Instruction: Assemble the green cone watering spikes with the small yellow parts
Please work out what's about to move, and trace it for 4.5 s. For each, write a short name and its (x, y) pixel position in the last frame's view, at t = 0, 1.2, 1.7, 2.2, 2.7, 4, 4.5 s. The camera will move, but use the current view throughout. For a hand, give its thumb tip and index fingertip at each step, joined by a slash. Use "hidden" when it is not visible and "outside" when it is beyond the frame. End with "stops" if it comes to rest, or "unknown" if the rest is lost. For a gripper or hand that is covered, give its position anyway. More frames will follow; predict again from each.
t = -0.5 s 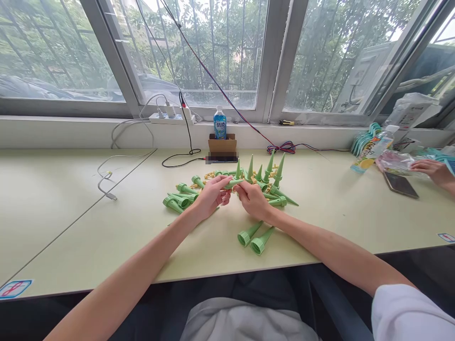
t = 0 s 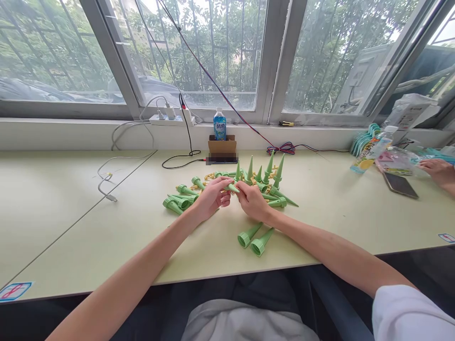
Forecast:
green cone watering spike: (232, 189) (236, 187) (236, 188) (238, 188) (239, 192) (237, 197) (235, 194)
left hand: (235, 180)/(232, 183) (236, 179)/(227, 191) (236, 180)/(227, 192) (236, 181)/(227, 192) (239, 182)/(232, 193) (242, 188)/(236, 196) (237, 181)/(233, 184)
right hand: (236, 189)/(238, 197) (232, 193)/(231, 201) (232, 193)/(230, 202) (231, 194)/(232, 204) (232, 195)/(228, 200) (230, 197)/(230, 205) (236, 189)/(234, 197)

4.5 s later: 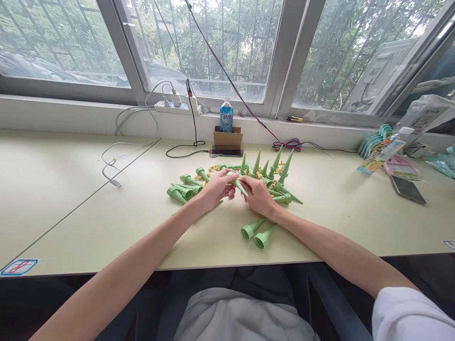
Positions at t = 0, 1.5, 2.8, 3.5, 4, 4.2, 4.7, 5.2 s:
right hand: (241, 182)/(238, 190) (244, 177)/(247, 189) (244, 176)/(250, 188) (244, 177)/(248, 189) (243, 178)/(246, 190) (242, 179)/(245, 191) (243, 177)/(246, 189) (245, 177)/(248, 188)

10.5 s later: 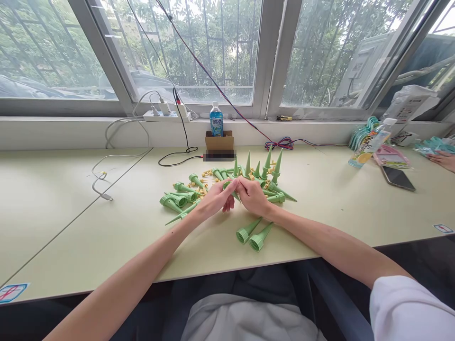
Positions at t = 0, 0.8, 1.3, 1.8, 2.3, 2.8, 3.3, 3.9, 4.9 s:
green cone watering spike: (231, 189) (231, 189) (230, 188) (230, 188) (230, 186) (231, 189) (234, 189) (232, 179) (229, 173)
left hand: (239, 181)/(239, 193) (242, 184)/(238, 193) (240, 181)/(241, 192) (241, 180)/(240, 192) (240, 181)/(240, 192) (242, 188)/(241, 187) (234, 182)/(244, 181) (238, 186)/(240, 174) (238, 184)/(230, 164)

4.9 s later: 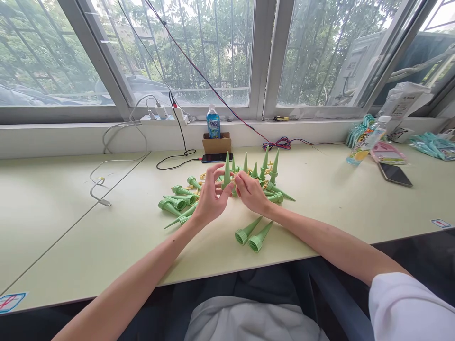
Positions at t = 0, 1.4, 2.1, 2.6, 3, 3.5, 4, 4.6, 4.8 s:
green cone watering spike: (227, 175) (226, 180) (230, 180) (232, 185) (232, 185) (234, 188) (231, 192) (227, 188) (227, 187)
left hand: (236, 186)/(227, 166) (224, 172)/(232, 184) (230, 176)/(229, 184) (232, 179)/(229, 184) (232, 180)/(229, 184) (233, 181)/(231, 184) (233, 180)/(228, 183) (229, 177)/(228, 181) (228, 177)/(228, 181)
right hand: (236, 176)/(238, 188) (233, 180)/(239, 191) (233, 181)/(237, 191) (232, 184)/(232, 193) (233, 185)/(232, 194) (233, 188)/(231, 195) (230, 186)/(232, 195) stops

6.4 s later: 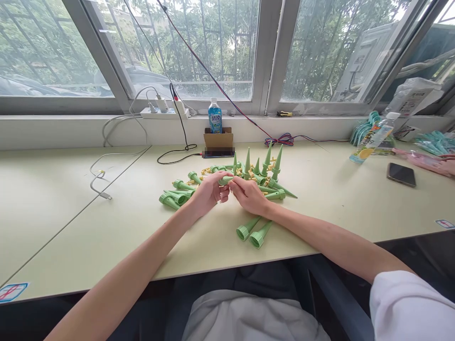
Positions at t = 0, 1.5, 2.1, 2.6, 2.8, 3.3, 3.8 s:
green cone watering spike: (225, 181) (234, 185) (229, 187) (228, 187) (228, 187) (228, 183) (225, 180)

